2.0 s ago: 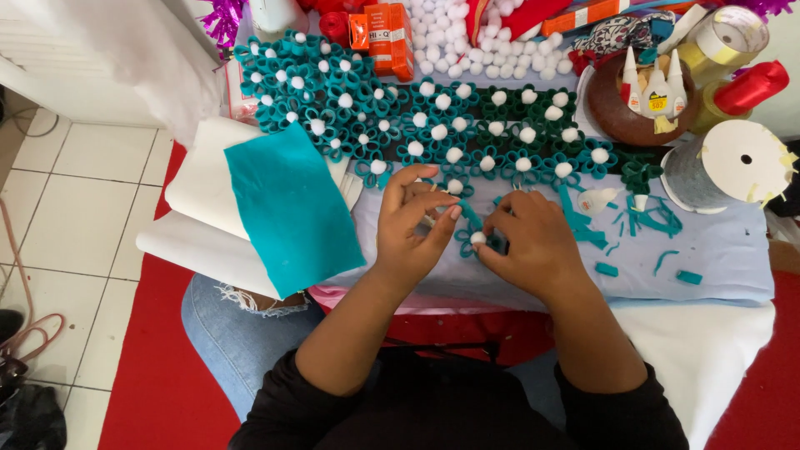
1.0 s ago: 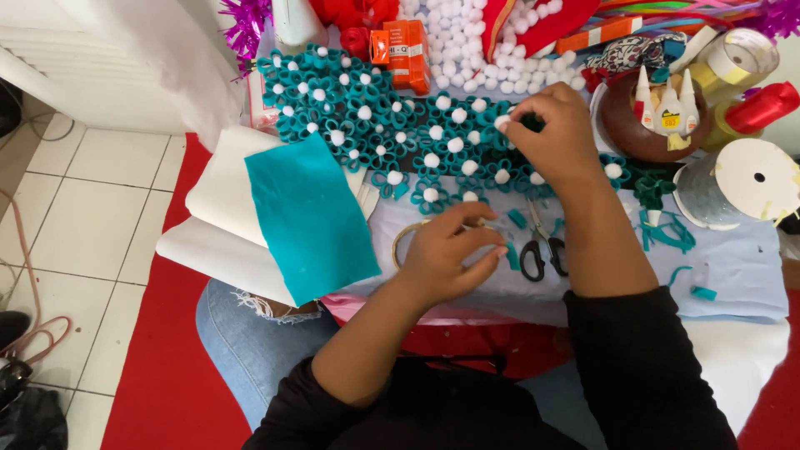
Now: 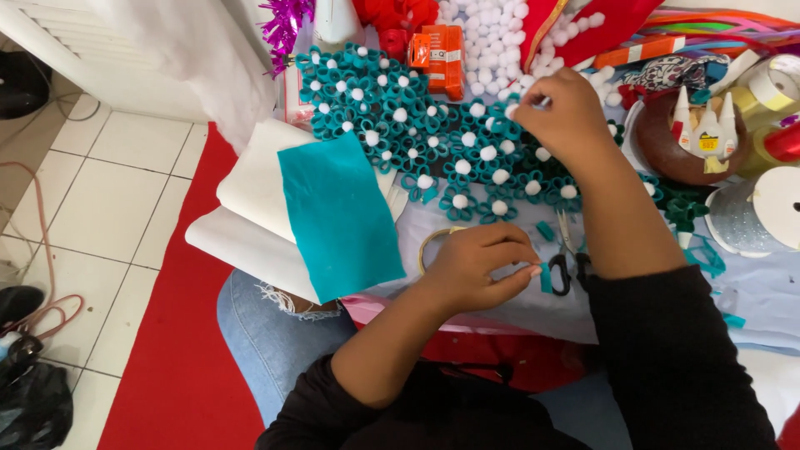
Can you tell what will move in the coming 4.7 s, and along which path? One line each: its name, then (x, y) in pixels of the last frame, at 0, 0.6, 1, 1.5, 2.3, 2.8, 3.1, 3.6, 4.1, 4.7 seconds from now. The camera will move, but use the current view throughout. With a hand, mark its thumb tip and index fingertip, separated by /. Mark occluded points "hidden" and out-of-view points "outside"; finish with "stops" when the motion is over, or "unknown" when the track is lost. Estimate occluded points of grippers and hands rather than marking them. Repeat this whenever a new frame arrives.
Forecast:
teal felt flower with white pompom: (509, 112) (541, 183) (542, 201) (528, 244) (546, 223) (769, 206) (707, 194) (734, 203) (681, 211) (732, 238)
small teal felt strip: (545, 278) (550, 301) (517, 261) (486, 221) (497, 224) (499, 225) stops
dark green felt flower: (682, 210) (682, 210) (682, 210) (682, 210) (682, 210) (682, 210) (682, 210) (682, 210) (688, 234) (694, 264)
left hand: (536, 265)/(538, 262) (546, 288)/(546, 287) (513, 250)/(513, 246) (473, 210)/(475, 205) (486, 213)/(487, 211) (488, 219)/(490, 215) stops
right hand: (513, 110)/(524, 115) (550, 183)/(557, 182) (546, 200)/(557, 200) (534, 247)/(541, 238) (555, 225)/(559, 222) (782, 210)/(788, 206) (715, 196)/(723, 194) (746, 200)/(749, 203) (692, 207)/(693, 209) (742, 230)/(748, 235)

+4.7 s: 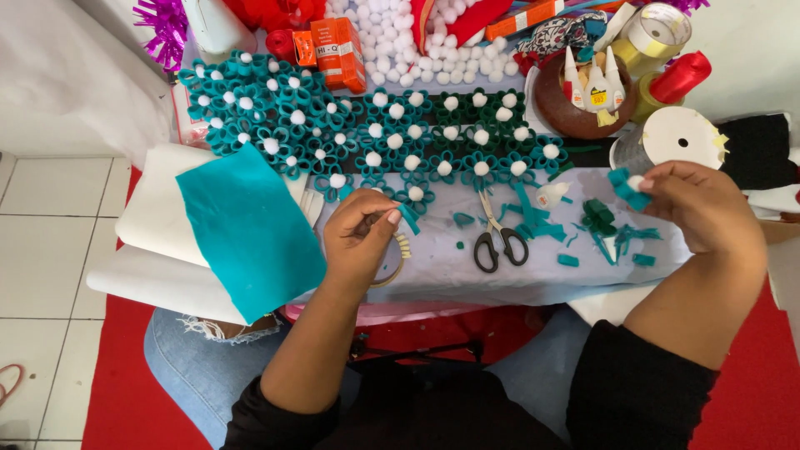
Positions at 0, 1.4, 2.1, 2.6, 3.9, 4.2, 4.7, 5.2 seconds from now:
teal felt flower with white pompom: (630, 188) (583, 165) (621, 174) (585, 157) (582, 164) stops
small teal felt strip: (409, 219) (410, 219) (411, 220) (411, 217) (430, 222) stops
left hand: (397, 213)/(396, 209) (399, 212)/(401, 210) (401, 212)/(401, 209) (399, 212)/(401, 208) (423, 224)/(421, 210) (424, 222)/(422, 213) (417, 216)/(417, 208) (419, 218)/(419, 207)
right hand: (638, 178)/(643, 181) (596, 158)/(596, 159) (629, 171)/(631, 175) (598, 153)/(600, 159) (435, 226)/(438, 220) (438, 221)/(439, 219) (439, 221)/(439, 210) (446, 218)/(444, 213)

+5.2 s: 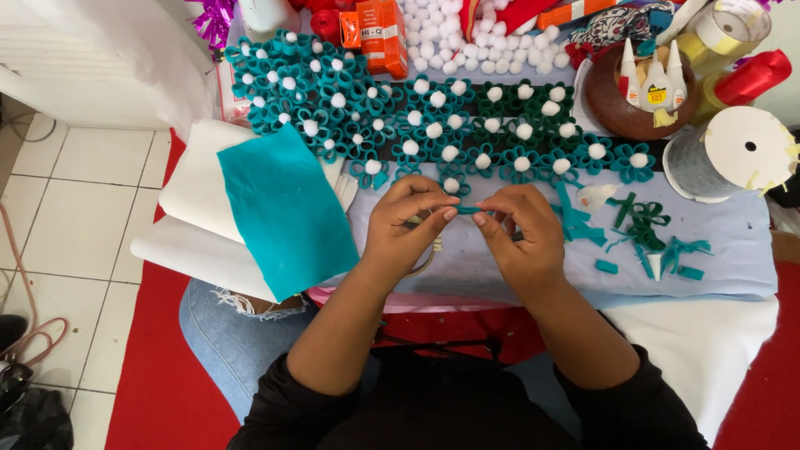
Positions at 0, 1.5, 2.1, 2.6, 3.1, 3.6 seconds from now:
left hand: (453, 208)/(455, 197) (449, 207)/(456, 200) (457, 209)/(461, 202) (463, 215)/(463, 208) (469, 228)/(465, 217) (467, 222)/(465, 210)

